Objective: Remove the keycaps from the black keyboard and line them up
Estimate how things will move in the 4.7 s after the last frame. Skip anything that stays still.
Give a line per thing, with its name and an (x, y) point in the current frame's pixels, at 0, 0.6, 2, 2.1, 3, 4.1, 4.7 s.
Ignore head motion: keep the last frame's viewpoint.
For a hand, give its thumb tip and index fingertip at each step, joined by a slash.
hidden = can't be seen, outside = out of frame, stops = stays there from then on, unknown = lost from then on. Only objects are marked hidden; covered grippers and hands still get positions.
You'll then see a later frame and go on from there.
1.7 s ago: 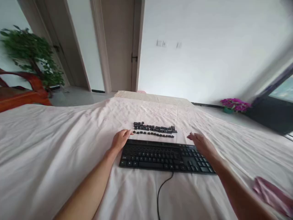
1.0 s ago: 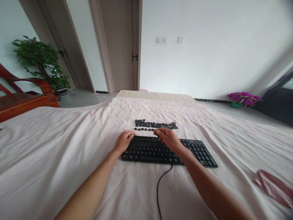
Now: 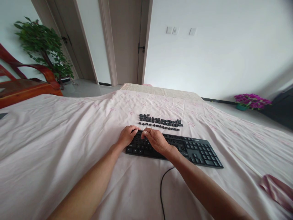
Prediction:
wire keycap puller: (147, 133) (147, 137) (146, 150) (147, 143) hidden (160, 126) (151, 140)
black keycap: hidden hidden (140, 141) (143, 137) (152, 115) stops
left hand: (136, 130)/(141, 130) (135, 130)/(140, 129) (143, 139)/(146, 135) (143, 138)/(145, 130) (140, 132)/(141, 125) (142, 133)/(145, 132) (146, 143)/(147, 142)
right hand: (144, 132)/(143, 139) (145, 134)/(143, 141) (140, 145)/(138, 143) (143, 139)/(140, 138) (154, 115)/(154, 115) (157, 113)/(153, 120) (147, 137)/(146, 140)

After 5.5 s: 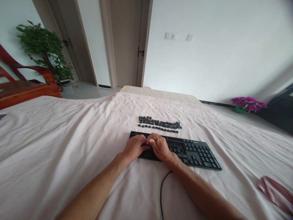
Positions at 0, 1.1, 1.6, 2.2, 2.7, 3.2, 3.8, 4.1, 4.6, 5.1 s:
wire keycap puller: (152, 143) (145, 137) hidden hidden (163, 126) (154, 141) (154, 143) (155, 144) (158, 143) (150, 139)
black keycap: hidden (142, 136) (154, 119) stops
left hand: (149, 147)/(149, 146) (146, 139)/(143, 130) (141, 136)/(142, 126) (141, 137)/(144, 130) (142, 141)/(147, 137) (147, 145)/(151, 142) (151, 148)/(152, 145) (154, 146)/(153, 147) (152, 146)/(153, 143) (149, 142)/(148, 130)
right hand: (149, 138)/(148, 144) (146, 137)/(142, 135) (156, 119)/(155, 119) (155, 118)/(155, 117) (158, 115)/(154, 122) (150, 138)/(152, 142) (152, 138)/(151, 145) (155, 139)/(154, 147) (162, 138)/(158, 147) (150, 139)/(147, 139)

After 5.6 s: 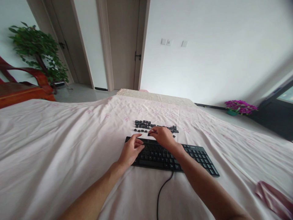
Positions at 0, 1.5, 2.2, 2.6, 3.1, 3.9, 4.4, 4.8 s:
wire keycap puller: hidden (158, 141) (153, 150) (153, 151) (156, 152) (149, 148) hidden hidden
black keycap: (149, 134) (153, 123) stops
black keycap: hidden hidden hidden hidden hidden (145, 147) (158, 123) (156, 122)
left hand: (143, 146)/(142, 135) (148, 154)/(151, 146) (151, 156)/(151, 152) (153, 153)/(151, 154) (154, 153)/(152, 154) (150, 149)/(147, 136) (147, 148)/(148, 138) (146, 148)/(149, 140)
right hand: (151, 134)/(150, 133) (158, 134)/(156, 139) (151, 147)/(151, 149) (151, 149)/(151, 154) (156, 149)/(155, 156) (150, 148)/(146, 147) (160, 124)/(159, 124) (158, 121)/(157, 122)

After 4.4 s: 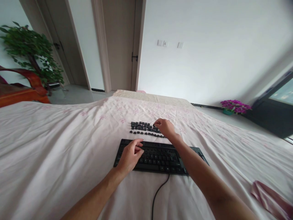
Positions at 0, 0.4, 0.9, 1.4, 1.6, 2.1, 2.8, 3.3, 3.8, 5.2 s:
wire keycap puller: hidden hidden hidden (161, 140) (156, 149) (152, 153) (154, 153) (155, 155) (156, 156) hidden
left hand: (142, 151)/(143, 140) (141, 151)/(144, 142) (141, 150)/(144, 143) (142, 152)/(146, 145) (144, 156)/(148, 147) (148, 157)/(152, 154) (150, 158)/(152, 155) (152, 158)/(151, 157) (153, 156)/(151, 156) (147, 153)/(150, 147)
right hand: (156, 125)/(156, 125) (154, 122)/(154, 123) (153, 122)/(153, 123) (159, 129)/(154, 135) (154, 143)/(153, 148) (150, 151)/(150, 154) (152, 146)/(152, 154) (154, 147)/(152, 157) (161, 151)/(156, 159) (158, 123)/(157, 123)

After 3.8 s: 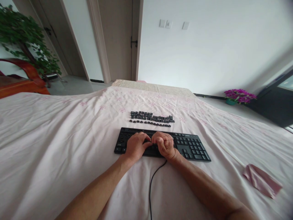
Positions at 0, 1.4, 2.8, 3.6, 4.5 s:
left hand: (152, 143)/(150, 142) (146, 140)/(149, 134) (146, 140)/(150, 136) (153, 146)/(152, 141) (156, 141)/(154, 144)
right hand: (159, 137)/(155, 145) (157, 113)/(157, 113) (159, 106)/(156, 113) (153, 137)/(152, 139) (156, 138)/(156, 144)

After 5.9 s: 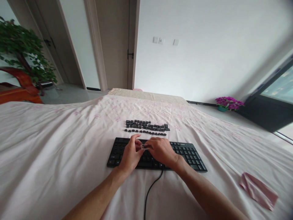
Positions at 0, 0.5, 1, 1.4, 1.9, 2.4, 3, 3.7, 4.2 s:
wire keycap puller: (146, 147) (150, 142) (154, 138) (158, 134) (155, 148) (156, 153) (157, 151) (161, 142) (152, 143)
black keycap: (142, 146) (153, 122) stops
black keycap: hidden hidden hidden hidden hidden hidden hidden (159, 146) (149, 142)
left hand: (144, 147)/(141, 136) (142, 146)/(143, 138) (142, 146)/(144, 140) (143, 150)/(147, 144) (147, 156)/(150, 148) (152, 157)/(152, 154) (155, 153)/(155, 155) (154, 149)/(153, 151) (151, 147)/(149, 140)
right hand: (148, 147)/(146, 147) (155, 122)/(155, 121) (154, 120)/(154, 122) (156, 123)/(150, 129) (153, 145)/(151, 149) (155, 154)/(152, 155) (160, 143)/(158, 157) (161, 136)/(154, 134) (152, 145)/(151, 144)

